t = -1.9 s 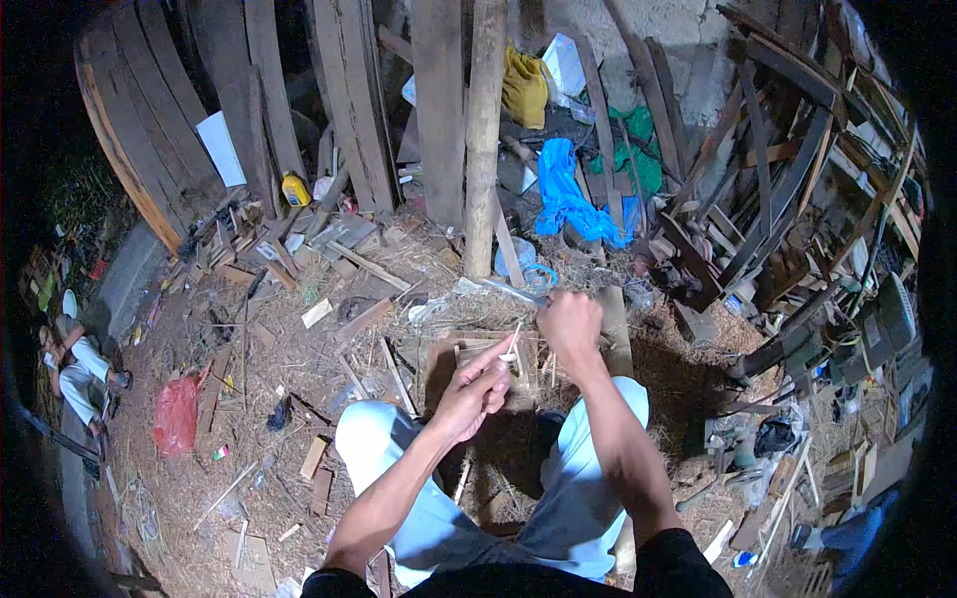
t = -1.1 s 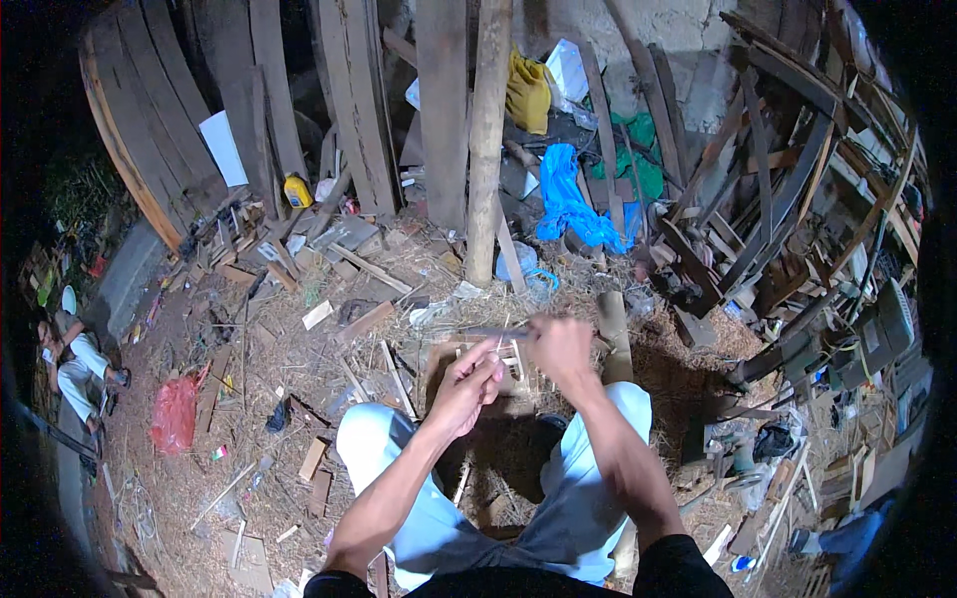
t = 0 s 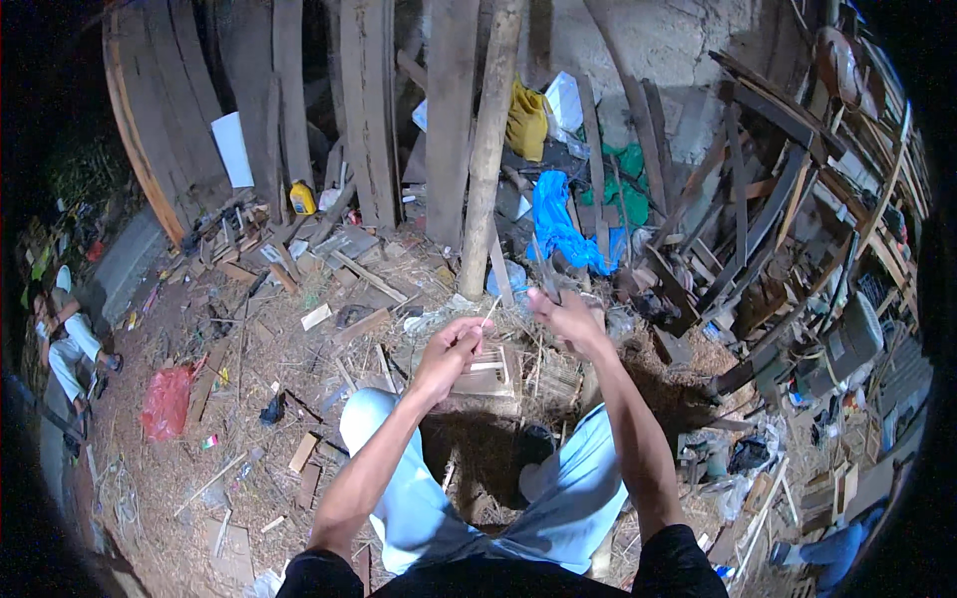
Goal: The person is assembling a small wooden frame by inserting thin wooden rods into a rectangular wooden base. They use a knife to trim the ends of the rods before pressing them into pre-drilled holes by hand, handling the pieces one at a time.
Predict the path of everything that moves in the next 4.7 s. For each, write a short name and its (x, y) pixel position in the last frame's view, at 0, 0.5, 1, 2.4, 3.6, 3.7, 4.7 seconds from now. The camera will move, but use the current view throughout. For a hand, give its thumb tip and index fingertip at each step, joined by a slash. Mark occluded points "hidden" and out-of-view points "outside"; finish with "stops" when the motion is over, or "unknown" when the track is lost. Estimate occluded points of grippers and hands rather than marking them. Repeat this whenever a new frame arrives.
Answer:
knife with dark handle: (547, 278) (543, 258) (530, 232) (472, 330) (524, 280) (520, 285) (479, 331)
thin wooden rod: (481, 324) (444, 303) (470, 309) (476, 311) stops
left hand: (479, 329)/(490, 324) (446, 310)/(454, 309) (472, 307)/(474, 306) (478, 347)/(475, 300) (479, 355)/(479, 306) (477, 351)/(475, 303) (476, 353)/(482, 333)
right hand: (532, 298)/(533, 308) (519, 279)/(518, 284) (496, 252)/(495, 255) (491, 333)/(497, 324) (521, 283)/(527, 283) (515, 292)/(520, 290) (495, 322)/(505, 316)

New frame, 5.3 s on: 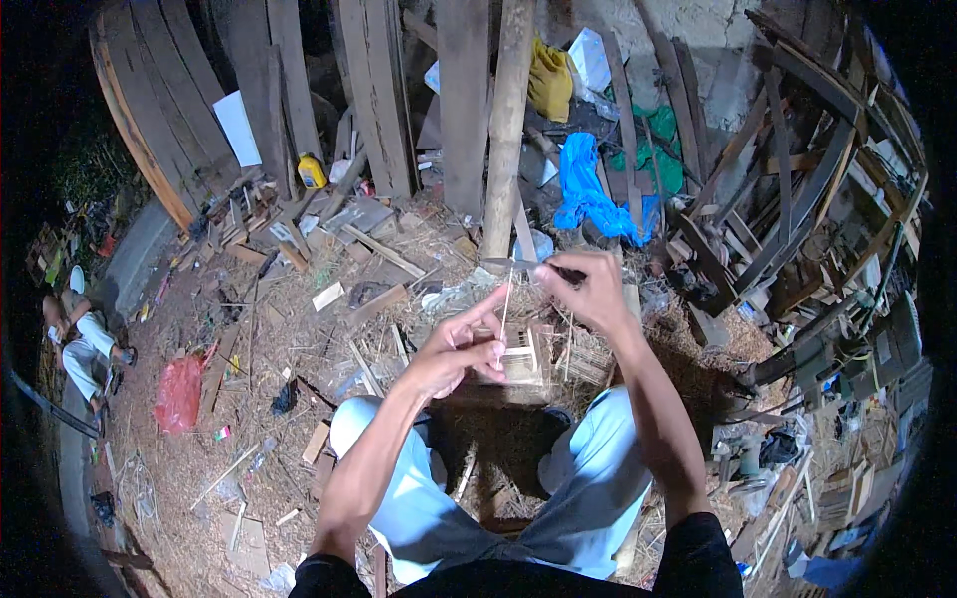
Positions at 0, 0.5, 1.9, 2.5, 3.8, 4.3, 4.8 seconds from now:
knife with dark handle: (532, 268) (527, 269) (504, 313) (524, 289) (509, 289) (512, 279) (499, 291)
thin wooden rod: (507, 303) (503, 295) (497, 297) (506, 311) (477, 318) (472, 317) (474, 330)
left hand: (505, 353)/(506, 294) (504, 347)/(498, 286) (498, 346)/(496, 287) (504, 358)/(507, 298) (478, 315)/(482, 286) (472, 314)/(481, 283) (476, 327)/(489, 293)
right hand: (534, 285)/(543, 277) (538, 284)/(536, 279) (519, 319)/(524, 310) (527, 304)/(534, 293) (521, 301)/(523, 295) (530, 281)/(539, 276) (522, 297)/(529, 285)

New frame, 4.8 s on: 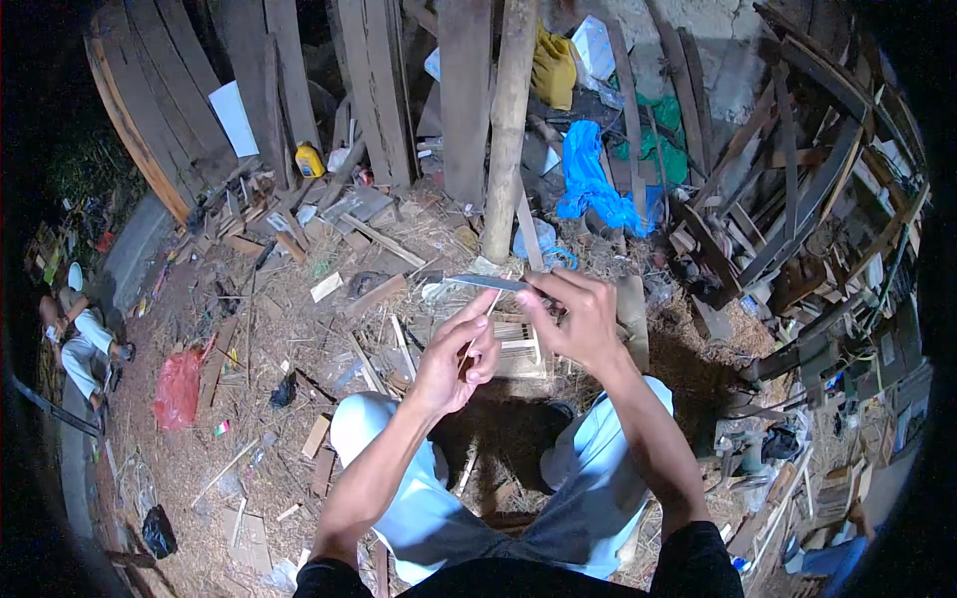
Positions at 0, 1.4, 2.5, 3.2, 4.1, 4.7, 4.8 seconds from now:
knife with dark handle: (505, 284) (577, 256) (534, 256) (567, 246) (500, 288) (527, 271) (495, 289)
thin wooden rod: (480, 324) (488, 315) (494, 317) (516, 286) (534, 283) stops
left hand: (482, 322)/(495, 286) (478, 319)/(501, 284) (494, 313)/(508, 314) (482, 316)/(482, 310) (492, 317)/(496, 310) stops
right hand: (530, 291)/(536, 279) (570, 268)/(574, 261) (545, 281)/(534, 290) (572, 270)/(562, 287) (525, 308)/(521, 313) (525, 304)/(518, 310) (521, 308)/(513, 311)

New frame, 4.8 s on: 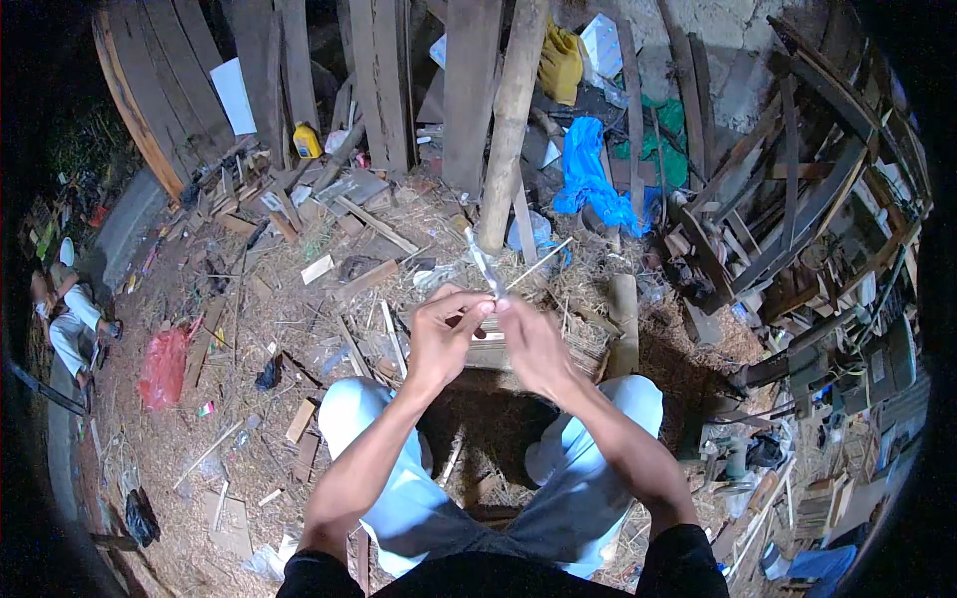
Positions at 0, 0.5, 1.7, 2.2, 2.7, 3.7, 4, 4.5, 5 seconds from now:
knife with dark handle: (492, 278) (525, 262) (522, 267) (490, 287) (487, 286) (516, 266) (498, 278) (495, 278) (533, 259)
right hand: (518, 299)/(509, 301) (533, 290)/(529, 305) (525, 298)/(517, 304) (506, 306)/(503, 313) (510, 307)/(504, 316) (520, 299)/(513, 308) (512, 308)/(505, 310) (513, 306)/(506, 314) (536, 290)/(535, 293)

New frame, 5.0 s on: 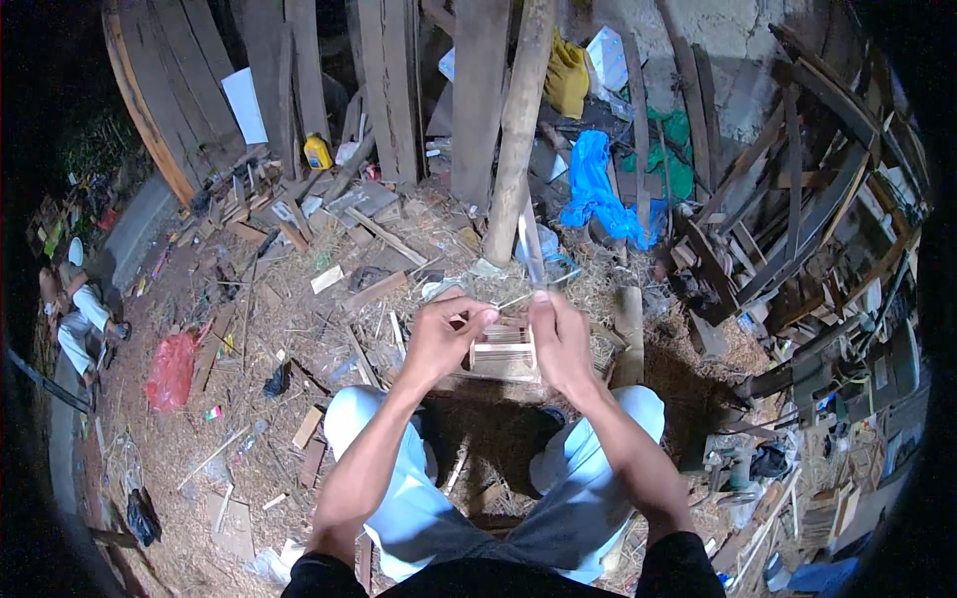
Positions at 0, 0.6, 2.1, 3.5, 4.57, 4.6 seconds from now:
knife with dark handle: (535, 272) (516, 296) (507, 298) (553, 264) (515, 290) (519, 287)
thin wooden rod: (534, 293) (484, 292) (484, 303) (496, 311) stops
left hand: (490, 318)/(488, 313) (483, 300)/(479, 285) (478, 311)/(487, 279) (490, 324)/(503, 290) (490, 313)/(498, 284) (489, 313)/(497, 284)
right hand: (538, 302)/(537, 305) (496, 326)/(494, 336) (535, 293)/(539, 284) (554, 275)/(559, 271) (532, 292)/(544, 283) (536, 288)/(547, 280)

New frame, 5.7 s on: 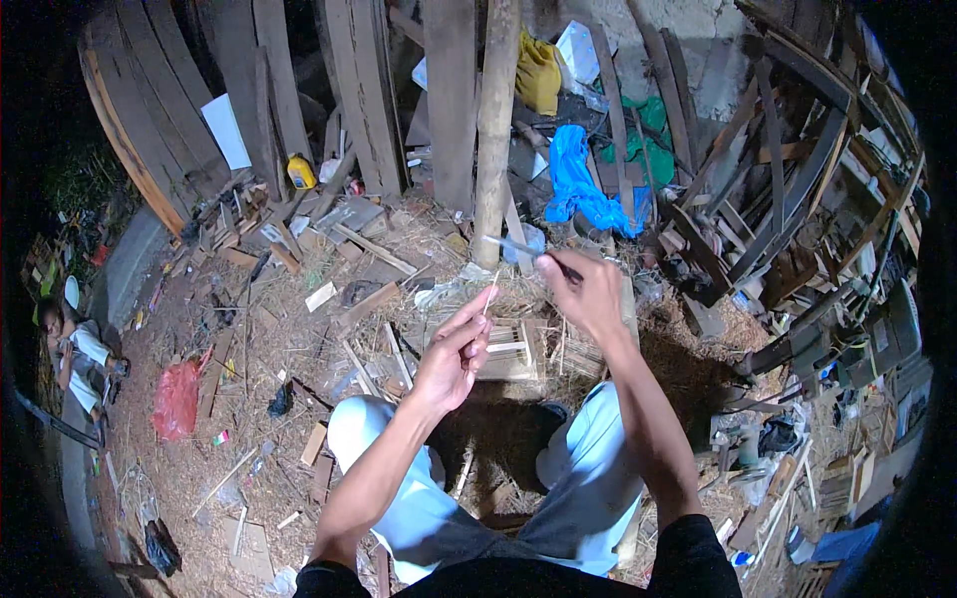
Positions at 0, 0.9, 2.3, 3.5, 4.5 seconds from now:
knife with dark handle: (535, 254) (538, 252) (496, 308) (489, 332) (560, 277)
thin wooden rod: (484, 309) (484, 312) (450, 291) (496, 308) (502, 310)
left hand: (482, 320)/(488, 290) (477, 321)/(485, 288) (458, 304)/(460, 295) (493, 347)/(497, 319) (495, 346)/(497, 309)
right hand: (535, 272)/(543, 270) (534, 272)/(542, 269) (484, 333)/(488, 327) (514, 327)/(519, 320) (550, 284)/(550, 282)

